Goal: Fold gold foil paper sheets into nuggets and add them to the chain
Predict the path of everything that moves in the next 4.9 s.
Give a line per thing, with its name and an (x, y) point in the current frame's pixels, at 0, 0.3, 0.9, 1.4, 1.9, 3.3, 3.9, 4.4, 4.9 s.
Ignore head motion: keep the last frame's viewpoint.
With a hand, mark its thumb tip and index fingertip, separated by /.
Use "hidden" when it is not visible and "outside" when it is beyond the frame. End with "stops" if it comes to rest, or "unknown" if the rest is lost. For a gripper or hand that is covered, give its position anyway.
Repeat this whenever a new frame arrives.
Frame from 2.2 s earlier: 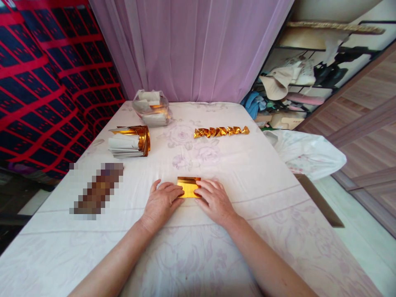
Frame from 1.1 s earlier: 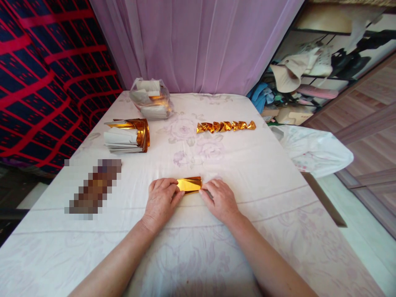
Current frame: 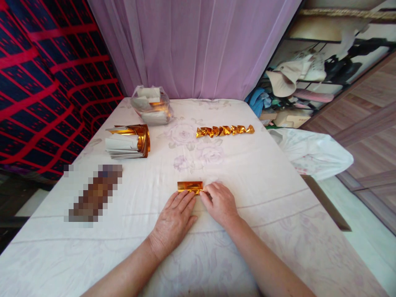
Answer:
left hand: (195, 214)/(196, 198) (195, 214)/(197, 198) (195, 213)/(197, 197) (195, 214)/(197, 197) (195, 213)/(197, 197) (185, 213)/(183, 197) (184, 213)/(182, 198) (179, 210)/(179, 197) (178, 210)/(179, 196)
right hand: (202, 191)/(204, 195) (202, 190)/(204, 195) (203, 190)/(204, 194) (203, 190)/(203, 190) (198, 192)/(201, 191) (201, 196)/(196, 190) (199, 213)/(193, 196) (206, 192)/(203, 182) (202, 191)/(198, 186)

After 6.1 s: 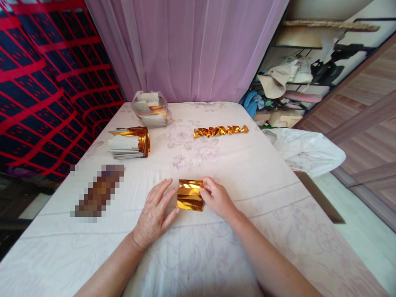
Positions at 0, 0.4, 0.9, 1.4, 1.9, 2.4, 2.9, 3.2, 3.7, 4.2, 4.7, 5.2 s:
left hand: (177, 208)/(179, 189) (186, 217)/(187, 196) (187, 214)/(186, 197) (181, 204)/(185, 193) (189, 215)/(193, 202) (193, 218)/(194, 200) stops
right hand: (200, 189)/(197, 184) (200, 187)/(197, 178) (197, 213)/(193, 201) (197, 196)/(194, 196) (197, 192)/(196, 194) (198, 190)/(197, 192) (198, 190)/(197, 191) (198, 190)/(197, 192) (198, 190)/(198, 189) (198, 190)/(198, 189) (197, 193)/(198, 190) (204, 194)/(199, 191)

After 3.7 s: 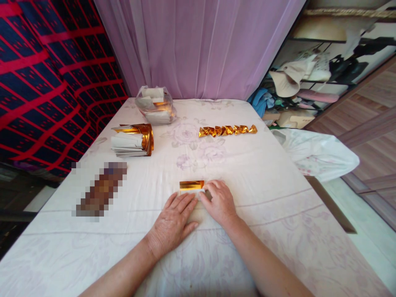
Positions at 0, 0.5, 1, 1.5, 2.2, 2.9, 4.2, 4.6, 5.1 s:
left hand: (196, 222)/(198, 201) (197, 223)/(198, 201) (196, 221)/(197, 200) (198, 222)/(198, 202) (190, 222)/(192, 201) (187, 222)/(186, 202) (182, 204)/(185, 191) stops
right hand: (202, 191)/(202, 191) (203, 191)/(203, 191) (201, 195)/(203, 192) (208, 196)/(204, 193) (199, 214)/(196, 194) (186, 222)/(184, 198) (202, 194)/(199, 188) (202, 195)/(199, 190) (210, 200)/(204, 203)

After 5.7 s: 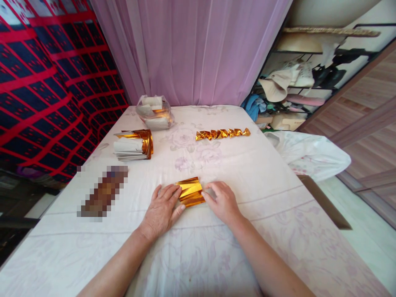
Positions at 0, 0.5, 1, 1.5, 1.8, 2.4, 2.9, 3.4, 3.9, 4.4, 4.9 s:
gold foil paper sheet: (191, 192) (190, 195) (192, 195) (191, 192) (189, 184) (193, 199) (194, 194) stops
left hand: (183, 206)/(183, 190) (185, 210)/(183, 190) (183, 209)/(184, 188) (193, 210)/(195, 194) (191, 201)/(188, 203) (183, 199)/(181, 186) (192, 215)/(194, 201) (195, 219)/(195, 204) (193, 211)/(192, 208) (193, 214)/(190, 206) (186, 201)/(191, 193)
right hand: (204, 195)/(203, 194) (201, 191)/(199, 185) (202, 190)/(202, 183) (202, 191)/(202, 184) (194, 200)/(189, 193) (203, 193)/(203, 185) (205, 191)/(203, 185) (210, 210)/(201, 203) (205, 215)/(200, 203) (205, 201)/(203, 203) (204, 195)/(206, 197)

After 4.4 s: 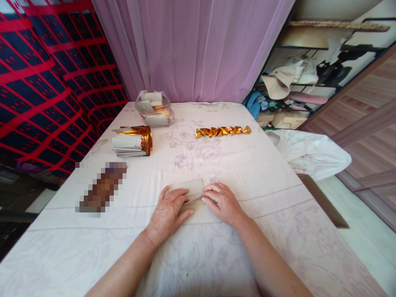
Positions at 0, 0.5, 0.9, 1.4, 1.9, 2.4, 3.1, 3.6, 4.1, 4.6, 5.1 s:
left hand: (192, 210)/(189, 203) (185, 197)/(190, 190) (189, 205)/(195, 196) (193, 212)/(197, 200) (192, 213)/(195, 201) (187, 215)/(188, 203) (187, 215)/(188, 203) (185, 215)/(187, 204) (182, 214)/(186, 205) (181, 209)/(186, 204) (183, 200)/(184, 201)
right hand: (204, 197)/(202, 199) (203, 192)/(205, 194) (203, 190)/(204, 193) (202, 191)/(201, 192) (200, 194)/(202, 192) (202, 192)/(203, 193) (208, 187)/(208, 185) (200, 211)/(195, 192) (197, 217)/(191, 197) (203, 203)/(200, 194) (192, 201)/(188, 200)

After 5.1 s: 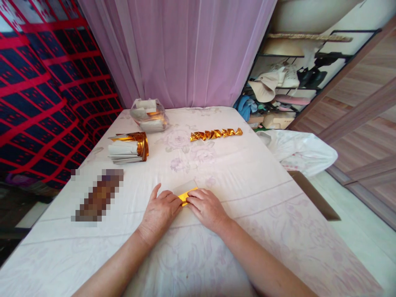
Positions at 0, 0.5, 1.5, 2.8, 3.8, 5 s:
left hand: (180, 203)/(181, 204) (181, 203)/(182, 200) (181, 203)/(180, 205) (181, 202)/(180, 202) (184, 200)/(180, 199) (190, 208)/(189, 200)
right hand: (189, 204)/(185, 202) (188, 200)/(185, 202) (193, 201)/(192, 205) (191, 202)/(191, 204) (196, 202)/(194, 205) (209, 198)/(197, 195)

